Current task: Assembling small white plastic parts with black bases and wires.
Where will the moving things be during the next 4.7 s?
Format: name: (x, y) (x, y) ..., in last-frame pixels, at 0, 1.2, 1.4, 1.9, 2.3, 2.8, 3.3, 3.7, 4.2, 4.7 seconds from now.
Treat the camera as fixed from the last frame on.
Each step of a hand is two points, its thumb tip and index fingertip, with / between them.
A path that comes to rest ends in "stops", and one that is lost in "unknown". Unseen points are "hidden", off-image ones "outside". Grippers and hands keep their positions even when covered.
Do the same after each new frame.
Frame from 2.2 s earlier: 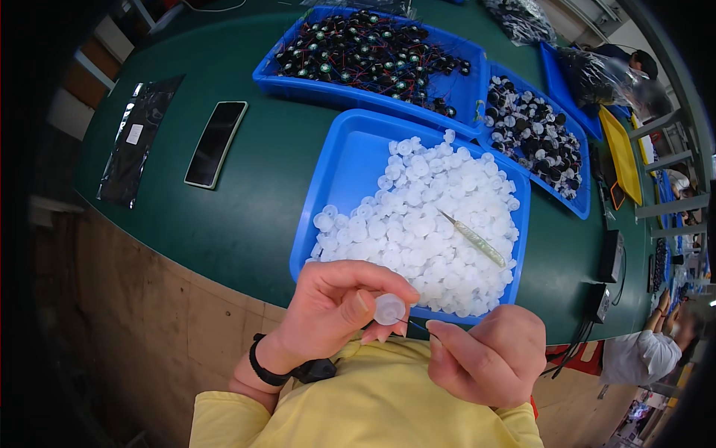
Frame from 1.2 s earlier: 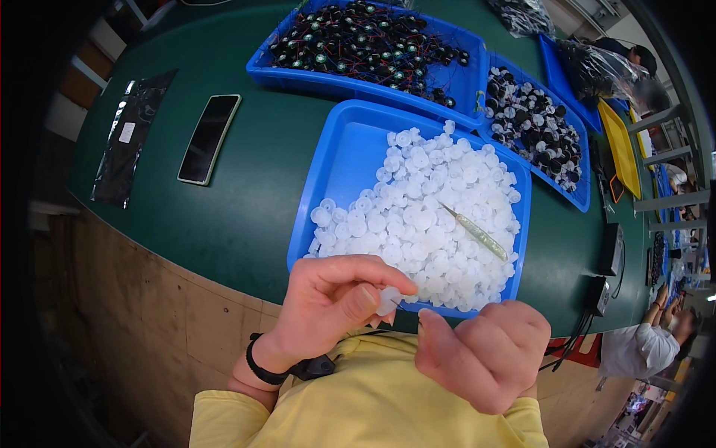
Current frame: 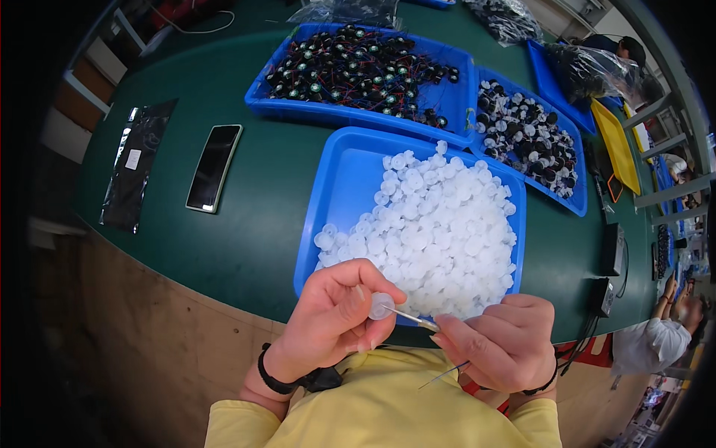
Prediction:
pale green tweezers: (421, 321) (417, 337) (462, 280) (438, 190) stops
white plastic cap: (380, 306) (372, 323) (340, 281) (373, 301) (376, 313) (374, 317) (378, 318) (379, 318) (382, 318) (387, 308)
black base with wires: (459, 366) (476, 347) (470, 345) (448, 339) (428, 333) (403, 324) (399, 325) (397, 322) (398, 322) hidden
left hand: (358, 288)/(396, 299) (365, 314)/(372, 309) (327, 271)/(346, 271) (345, 283)/(389, 296) (348, 305)/(392, 295) (346, 309)/(390, 303) (352, 311)/(389, 307) (354, 309)/(392, 306) (366, 316)/(390, 306) (381, 309)/(394, 297)
right hand: (450, 331)/(449, 318) (441, 340)/(439, 323) (461, 304)/(470, 279) (465, 297)/(454, 277) (450, 331)/(440, 319) (442, 328)/(425, 324) (431, 327)/(430, 326) (432, 325)/(430, 327) (435, 331)/(433, 329) (410, 321)/(414, 299)

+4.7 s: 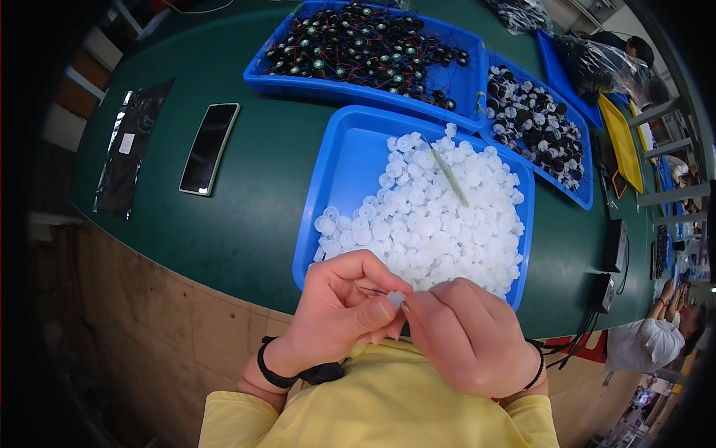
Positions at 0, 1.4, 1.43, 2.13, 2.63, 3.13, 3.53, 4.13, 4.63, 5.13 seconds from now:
white plastic cap: (395, 300) (387, 299) (387, 299) (386, 292) (389, 289) (405, 287) (419, 297) (428, 311) (434, 318) (435, 324)
black base with wires: hidden (433, 314) (435, 314) (432, 304) (426, 299) (391, 255) (408, 278) (417, 304) (424, 313) (425, 317)
left hand: (389, 301)/(401, 287) (371, 293)/(397, 286) (372, 292)/(397, 285) (378, 293)/(390, 278) (384, 307)/(393, 278) (405, 298)/(399, 266) (417, 300)/(418, 280) (411, 313)/(428, 289) (422, 333)/(431, 292) (419, 333)/(435, 297)
right hand: (418, 314)/(424, 291) (419, 306)/(417, 290) (419, 306)/(418, 292) (411, 303)/(416, 277) (415, 297)/(417, 272) (415, 293)/(426, 257) (438, 281)/(440, 278) (426, 320)/(437, 299) (437, 321)/(456, 305) (453, 319)/(452, 312)

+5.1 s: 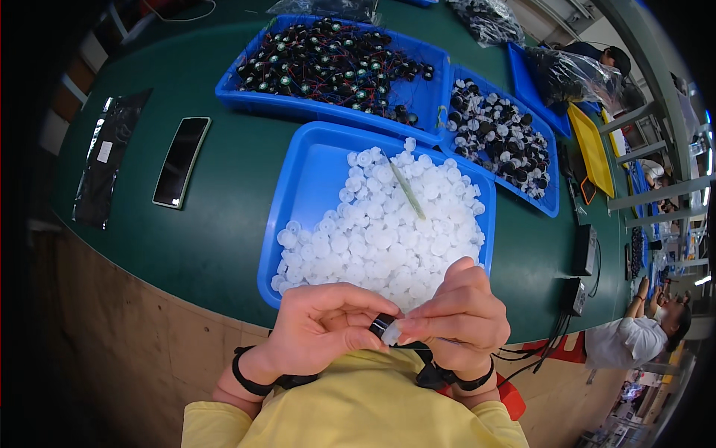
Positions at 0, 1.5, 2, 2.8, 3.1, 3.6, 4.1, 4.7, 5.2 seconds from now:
white plastic cap: (392, 333) (402, 344) (444, 295) (395, 366) (385, 337) (449, 282) hidden hidden hidden
black base with wires: (381, 326) (393, 341) (435, 293) (394, 358) (385, 327) (443, 273) hidden hidden hidden
black base with wires: hidden hidden hidden hidden hidden hidden hidden (414, 98) (443, 248)
left hand: (376, 341)/(391, 307) (381, 354)/(370, 289) (414, 346)/(399, 319) (374, 349)/(385, 284) (367, 321)/(389, 274) (378, 283)/(377, 247) (300, 225)/(310, 213) (301, 229)/(322, 213) (364, 281)/(371, 265)
right hand: (409, 327)/(406, 321) (394, 363)/(373, 320) (464, 302)/(418, 280) (394, 339)/(376, 326) (391, 344)/(382, 304) (433, 279)/(437, 260) (472, 127)/(471, 111) (411, 108)/(417, 99) (437, 264)/(435, 208)

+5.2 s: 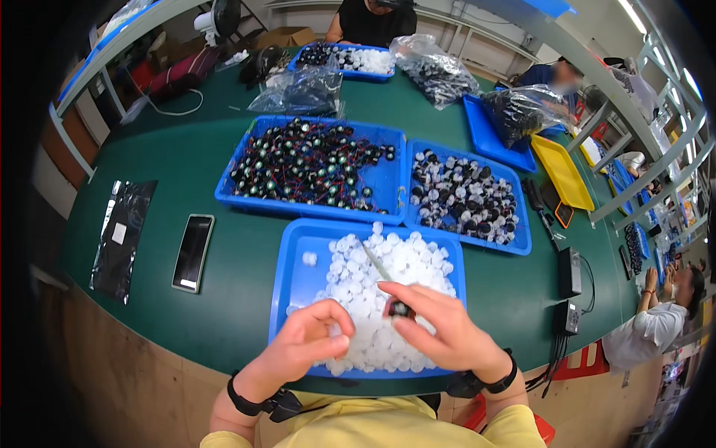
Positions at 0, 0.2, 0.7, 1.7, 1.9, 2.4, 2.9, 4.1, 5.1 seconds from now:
pale green tweezers: (377, 264) (377, 264) (377, 264) (377, 264) (377, 264) (377, 264) (377, 264) (377, 256) (381, 390)
white plastic cap: hidden hidden hidden (342, 366) (344, 368) (350, 372) (350, 372) (319, 336) (321, 378)
black base with wires: (401, 310) (393, 380) (384, 376) (387, 381) (373, 378) (372, 377) (372, 371) hidden (425, 421)
left hand: (344, 342)/(350, 330) (375, 373)/(373, 378) (370, 368)/(369, 377) (343, 376)/(343, 354) (346, 377)/(343, 350) (344, 382)/(354, 355) (348, 387)/(356, 354) (314, 339)/(325, 324) (308, 385)/(327, 364)
right hand: (399, 323)/(389, 282) (398, 379)/(381, 327) (379, 381)/(381, 367) (394, 382)/(390, 371) (394, 378)/(387, 370) (394, 375)/(386, 370) (397, 374)/(388, 368) (383, 264)/(391, 264) (403, 391)/(402, 381)

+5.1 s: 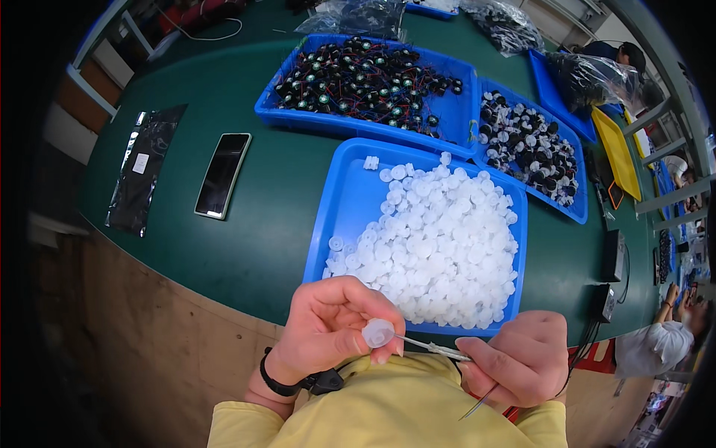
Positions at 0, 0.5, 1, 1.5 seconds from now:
pale green tweezers: (442, 351) (434, 360) (450, 340) (448, 223)
white plastic cap: (378, 333) (406, 356) (343, 299) (362, 278)
black base with wires: (488, 394) (469, 407) (500, 377) hidden
left hand: (362, 342)/(386, 314) (395, 370)/(408, 337) (340, 309)/(355, 298) (351, 274)/(369, 263)
right hand: (467, 354)/(471, 342) (462, 363)/(466, 353) (471, 343)/(479, 332) (473, 263)/(476, 241)

